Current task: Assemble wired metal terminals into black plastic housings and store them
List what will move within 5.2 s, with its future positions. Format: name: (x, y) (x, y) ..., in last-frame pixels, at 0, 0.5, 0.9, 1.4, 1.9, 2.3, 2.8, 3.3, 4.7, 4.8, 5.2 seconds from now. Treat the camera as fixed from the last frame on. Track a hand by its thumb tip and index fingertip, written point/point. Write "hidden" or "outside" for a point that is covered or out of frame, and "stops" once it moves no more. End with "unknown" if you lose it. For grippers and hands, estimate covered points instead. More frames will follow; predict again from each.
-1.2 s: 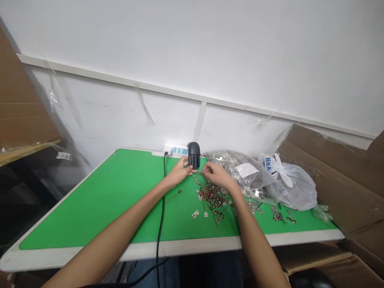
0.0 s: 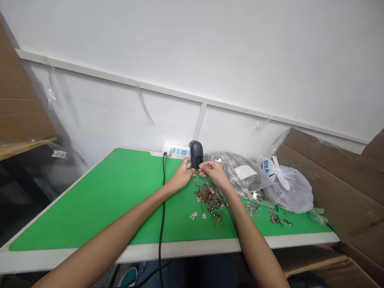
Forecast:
black plastic housing: (196, 154) (196, 155) (196, 155) (194, 155) (197, 160) (196, 161) (194, 160) (187, 153) (185, 173) stops
left hand: (200, 169)/(196, 160) (200, 169)/(196, 159) (200, 170)/(195, 160) (199, 167)/(193, 160) (194, 165)/(192, 166) (192, 165)/(190, 164) (189, 157)/(194, 159) (194, 159)/(187, 157) (200, 175)/(199, 160) (200, 176)/(199, 163) (200, 175)/(200, 167)

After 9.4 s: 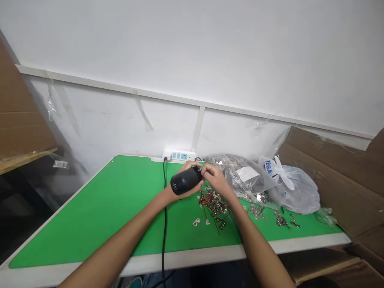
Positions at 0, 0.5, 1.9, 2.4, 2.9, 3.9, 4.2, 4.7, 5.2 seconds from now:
black plastic housing: (186, 180) (186, 181) (180, 178) (179, 177) (174, 159) (190, 169) (190, 170) (187, 164) (177, 170)
wired metal terminal: (201, 171) (200, 172) (197, 170) (196, 170) (196, 168) (199, 179) (199, 176) (199, 171) (195, 168)
left hand: (201, 183)/(202, 168) (201, 184)/(202, 168) (198, 176)/(194, 166) (197, 174)/(192, 165) (188, 164)/(190, 158) (188, 165)/(194, 170) (189, 166)/(194, 170) (188, 162)/(194, 163) (197, 173)/(195, 163)
right hand: (203, 173)/(204, 177) (202, 174)/(205, 179) (201, 176)/(197, 170) (200, 175)/(197, 171) (192, 174)/(196, 170) (194, 177)/(193, 175) (193, 181)/(191, 181) (195, 174)/(196, 168) (198, 172)/(197, 169)

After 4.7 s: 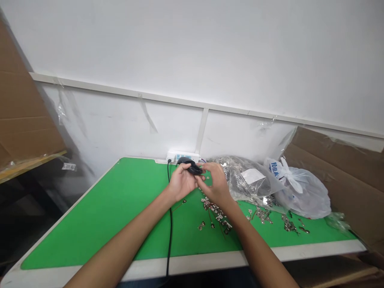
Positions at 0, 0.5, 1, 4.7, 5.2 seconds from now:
black plastic housing: (191, 166) (180, 173) (180, 174) hidden hidden
left hand: (191, 164)/(197, 165) (200, 175)/(199, 165) (201, 179)/(200, 171) unknown

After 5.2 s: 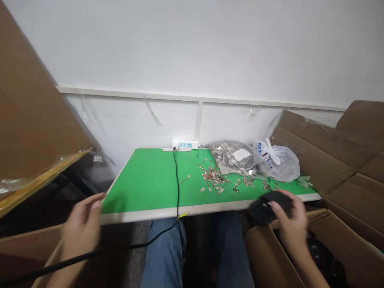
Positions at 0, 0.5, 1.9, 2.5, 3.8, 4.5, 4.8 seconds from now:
black plastic housing: (270, 208) (200, 158) (189, 151) (193, 157) stops
wired metal terminal: hidden hidden (201, 156) (199, 148) (197, 153) stops
left hand: (117, 190)/(121, 187) (200, 160)/(204, 148) (191, 152)/(190, 148) (196, 152)/(198, 152) stops
right hand: (272, 200)/(279, 190) (206, 142)/(198, 151) (200, 154)/(201, 152) (199, 150)/(201, 146) (198, 156)/(197, 150) (197, 158)/(197, 159) (197, 158)/(197, 159)

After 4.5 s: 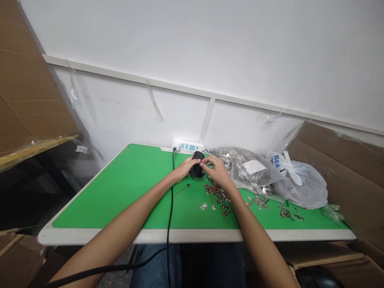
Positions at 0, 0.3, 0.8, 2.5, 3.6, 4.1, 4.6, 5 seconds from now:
black plastic housing: (197, 164) (197, 164) (197, 164) (193, 166) (197, 155) (196, 164) (201, 165) (199, 166)
left hand: (202, 160)/(202, 160) (202, 160)/(201, 161) (203, 161)/(202, 163) (197, 161)/(199, 163) (202, 157)/(199, 151) (206, 172)/(197, 159) (201, 168)/(200, 162) (202, 171)/(198, 163)
right hand: (202, 164)/(201, 165) (201, 164)/(201, 165) (203, 165)/(201, 164) (199, 171)/(195, 165) (202, 162)/(203, 158) (200, 171)/(198, 162) (199, 174)/(204, 161) (203, 172)/(201, 160)

